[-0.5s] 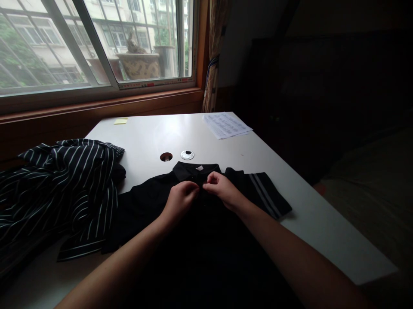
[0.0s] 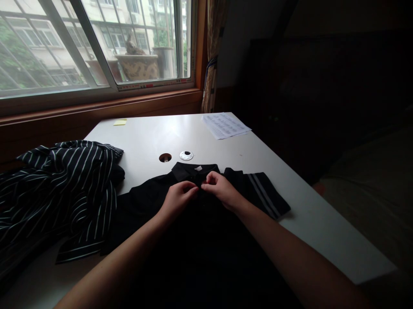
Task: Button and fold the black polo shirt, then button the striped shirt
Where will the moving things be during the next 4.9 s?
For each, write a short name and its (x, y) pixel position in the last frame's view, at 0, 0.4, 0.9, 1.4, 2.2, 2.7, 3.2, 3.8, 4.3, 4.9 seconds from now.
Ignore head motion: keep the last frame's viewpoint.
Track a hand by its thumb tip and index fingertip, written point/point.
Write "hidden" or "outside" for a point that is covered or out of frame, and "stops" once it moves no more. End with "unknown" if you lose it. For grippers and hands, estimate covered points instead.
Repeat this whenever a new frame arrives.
right hand: (202, 187)/(209, 183) (202, 187)/(209, 183) (203, 187)/(208, 182) (203, 189)/(205, 185) (202, 193)/(199, 185) (204, 192)/(197, 189) (204, 191)/(198, 192) (203, 191)/(198, 191) (204, 191)/(196, 192) (207, 187)/(200, 189)

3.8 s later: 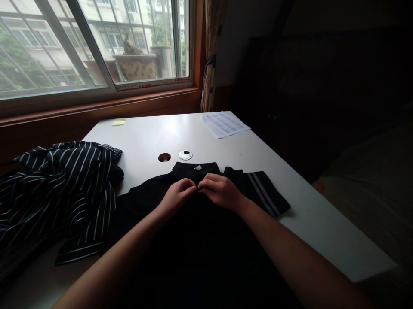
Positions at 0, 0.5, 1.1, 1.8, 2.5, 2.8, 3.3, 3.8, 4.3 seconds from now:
left hand: (196, 188)/(196, 190) (198, 190)/(196, 192) (198, 188)/(197, 189) (192, 188)/(194, 183) (188, 188)/(190, 178) (192, 190)/(200, 186) (194, 196)/(200, 193) (195, 196)/(202, 190) (190, 193)/(201, 188)
right hand: (202, 190)/(197, 191) (204, 190)/(195, 192) (206, 186)/(200, 189) (208, 180)/(204, 171) (214, 174)/(212, 170) (207, 184)/(203, 184) (206, 191)/(203, 192) (208, 192)/(203, 192) (209, 187)/(203, 186)

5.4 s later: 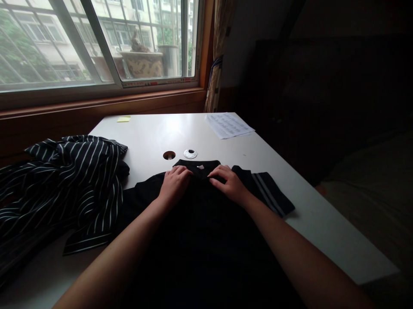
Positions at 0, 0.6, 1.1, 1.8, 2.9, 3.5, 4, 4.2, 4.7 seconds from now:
left hand: (190, 178)/(194, 175) (196, 178)/(192, 166) (199, 179)/(198, 177) (201, 185)/(200, 180) (198, 182)/(196, 180) (195, 180)/(197, 178) (202, 187)/(201, 179) (200, 185)/(201, 180) (199, 182)/(196, 179)
right hand: (212, 179)/(210, 178) (208, 182)/(205, 182) (203, 186)/(204, 186) (205, 183)/(206, 179) (208, 185)/(207, 184) (208, 186)/(206, 186) (208, 184)/(206, 184) (207, 184)/(205, 183) (207, 183)/(200, 179)

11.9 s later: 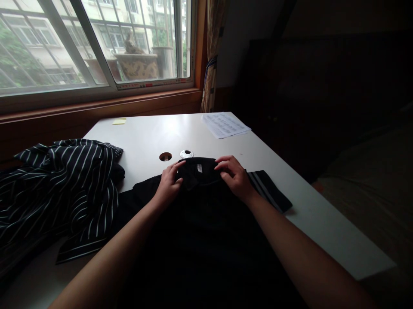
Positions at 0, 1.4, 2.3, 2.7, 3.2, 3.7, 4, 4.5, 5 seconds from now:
black polo shirt: (203, 234) (203, 236) (205, 244) (206, 250) (208, 249) (207, 246) (209, 245) (211, 243) (212, 243)
left hand: (180, 180)/(185, 163) (172, 168)/(171, 159) (190, 186)/(192, 175) (190, 186)/(191, 174) (191, 186)/(190, 174) (186, 183)/(191, 174) (184, 190)/(189, 183) (156, 197)/(156, 182) (157, 182)/(159, 175)
right hand: (224, 173)/(217, 171) (218, 169)/(220, 157) (222, 168)/(217, 162) (207, 264)/(189, 249) (195, 269)/(180, 241) (235, 201)/(231, 182) (251, 185)/(249, 173) (256, 183)/(256, 170) (253, 179)/(252, 168)

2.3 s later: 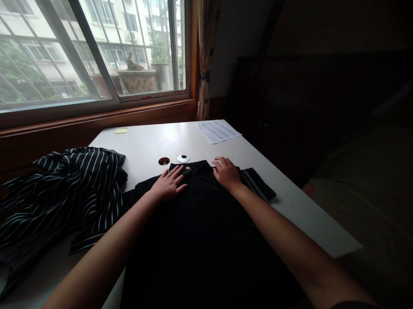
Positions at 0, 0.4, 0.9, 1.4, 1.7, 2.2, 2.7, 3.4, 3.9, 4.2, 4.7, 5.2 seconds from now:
black polo shirt: (200, 238) (200, 240) (201, 239) (202, 239) (204, 238) (205, 238) (206, 237) (200, 231) (195, 225) (191, 216) (192, 213) (193, 216)
left hand: (186, 187)/(188, 177) (186, 186)/(187, 176) (186, 186)/(186, 177) (182, 184)/(187, 176) (181, 189)/(185, 183) (156, 197)/(155, 184) (157, 184)/(158, 177) (182, 181)/(182, 170) (162, 171)/(162, 172) (158, 163)/(158, 165) (156, 161)/(155, 163) (155, 161)/(155, 160)
right hand: (213, 170)/(209, 165) (198, 246)/(184, 236) (189, 250)/(176, 230) (225, 198)/(222, 182) (240, 185)/(239, 174) (245, 183)/(245, 171) (242, 179)/(242, 170) (205, 179)/(202, 170) (203, 175)/(201, 166) (198, 168)/(197, 160) (202, 166)/(201, 157) (245, 166)/(243, 160)

